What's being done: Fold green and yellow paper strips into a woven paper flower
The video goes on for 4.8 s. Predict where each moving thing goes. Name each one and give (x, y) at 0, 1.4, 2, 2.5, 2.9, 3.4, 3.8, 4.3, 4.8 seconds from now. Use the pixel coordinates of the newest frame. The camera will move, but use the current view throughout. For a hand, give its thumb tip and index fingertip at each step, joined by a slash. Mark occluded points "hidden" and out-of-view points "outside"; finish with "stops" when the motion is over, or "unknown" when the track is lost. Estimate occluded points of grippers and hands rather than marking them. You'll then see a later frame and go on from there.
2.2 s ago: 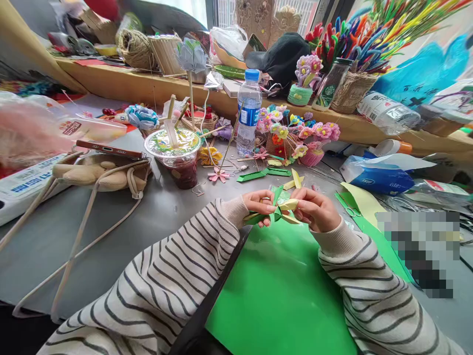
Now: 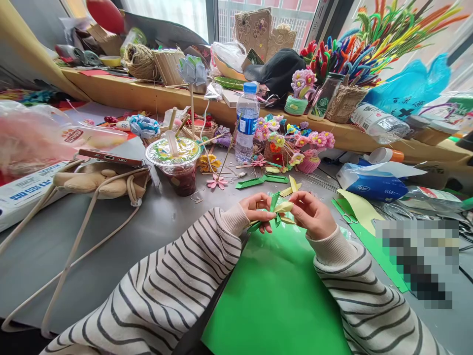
right hand: (290, 206)/(292, 202) (284, 209)/(288, 212) (281, 211)/(286, 214) (281, 210)/(286, 213) (281, 213)/(284, 211) (282, 211)/(283, 209) (287, 209)/(290, 199) (283, 213)/(289, 200) (279, 214)/(287, 203)

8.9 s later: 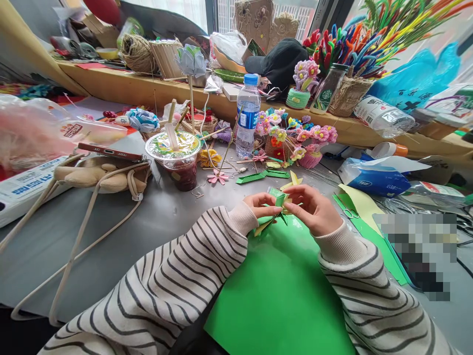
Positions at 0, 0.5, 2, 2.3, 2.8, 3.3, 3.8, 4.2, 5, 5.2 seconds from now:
left hand: (286, 211)/(277, 206) (286, 208)/(275, 206) (286, 209)/(275, 201) (284, 206)/(274, 199) (282, 202)/(273, 196) (283, 207)/(272, 197) stops

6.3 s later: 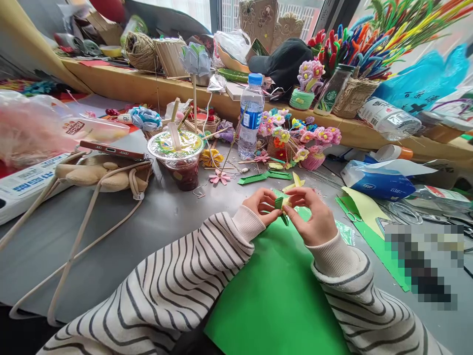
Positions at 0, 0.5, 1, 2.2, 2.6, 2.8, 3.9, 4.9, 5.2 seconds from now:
green and yellow woven paper flower: (281, 206) (281, 207) (280, 204) (282, 199) (282, 200) (281, 200) (281, 198) (282, 208) (285, 193)
left hand: (286, 213)/(275, 202) (289, 216)/(276, 200) (286, 213)/(275, 198) (284, 209)/(277, 200) (281, 212)/(277, 203) (280, 213)/(278, 202) (284, 207)/(274, 196) (281, 205)/(276, 194) (268, 189)/(273, 187)
right hand: (285, 207)/(286, 194) (287, 204)/(289, 191) (287, 204)/(287, 194) (295, 212)/(289, 208) (293, 217)/(288, 212) (292, 215)/(290, 212) (293, 208)/(293, 205) (298, 206)/(299, 202) (303, 196)/(305, 196)

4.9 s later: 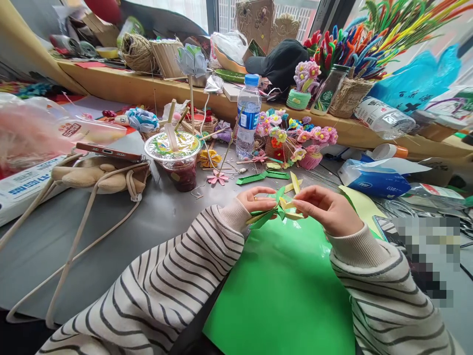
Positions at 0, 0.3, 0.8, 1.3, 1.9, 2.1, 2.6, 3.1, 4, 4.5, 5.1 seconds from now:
green and yellow woven paper flower: (279, 207) (282, 192) (271, 201) (277, 219) (275, 222) (272, 207) (272, 205) (273, 203) (278, 213) (276, 203) (280, 217)
left hand: (277, 205)/(273, 194) (265, 189)/(270, 186) (272, 197)/(274, 197) (281, 219)/(281, 220) (278, 227)/(279, 226) (277, 217)/(280, 210) (280, 216)/(282, 207) (276, 206)/(277, 195) (279, 214)/(287, 206) (276, 202)/(279, 201) (282, 216)/(282, 225)
right hand: (295, 205)/(295, 201) (299, 195)/(302, 195) (291, 208)/(293, 198) (282, 233)/(286, 229) (278, 236)/(282, 231) (282, 222)/(283, 217) (286, 215)/(284, 216) (289, 202)/(285, 208) (286, 206)/(283, 210) (301, 204)/(297, 201) (284, 224)/(290, 223)

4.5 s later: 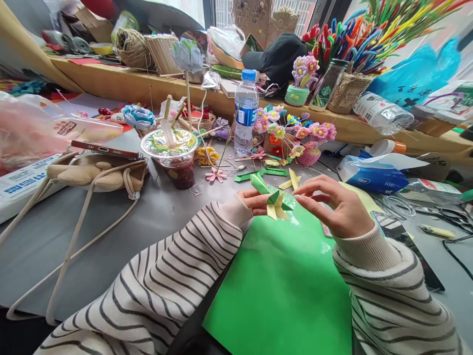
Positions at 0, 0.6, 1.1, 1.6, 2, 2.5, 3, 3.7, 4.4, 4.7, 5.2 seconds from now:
green and yellow woven paper flower: (274, 199) (277, 213) (282, 189) (278, 191) (278, 191) (279, 195) (280, 195) (280, 201) stops
left hand: (274, 198)/(277, 197) (280, 212)/(280, 221) (273, 189)/(278, 205) (278, 204)/(276, 200) (280, 205)/(272, 203) (280, 205)/(276, 204) (280, 206)/(277, 203) (284, 207)/(280, 209) (286, 215)/(277, 214) (284, 216)/(274, 218) (285, 218)/(277, 218)
right hand: (299, 199)/(295, 197) (281, 219)/(287, 219) (289, 197)/(291, 195) (283, 202)/(284, 198) (282, 202)/(282, 198) (284, 202)/(287, 202) (285, 201)/(287, 203) (285, 205)/(288, 204) (283, 209)/(289, 208) (285, 216)/(284, 216) (284, 206)/(283, 208)

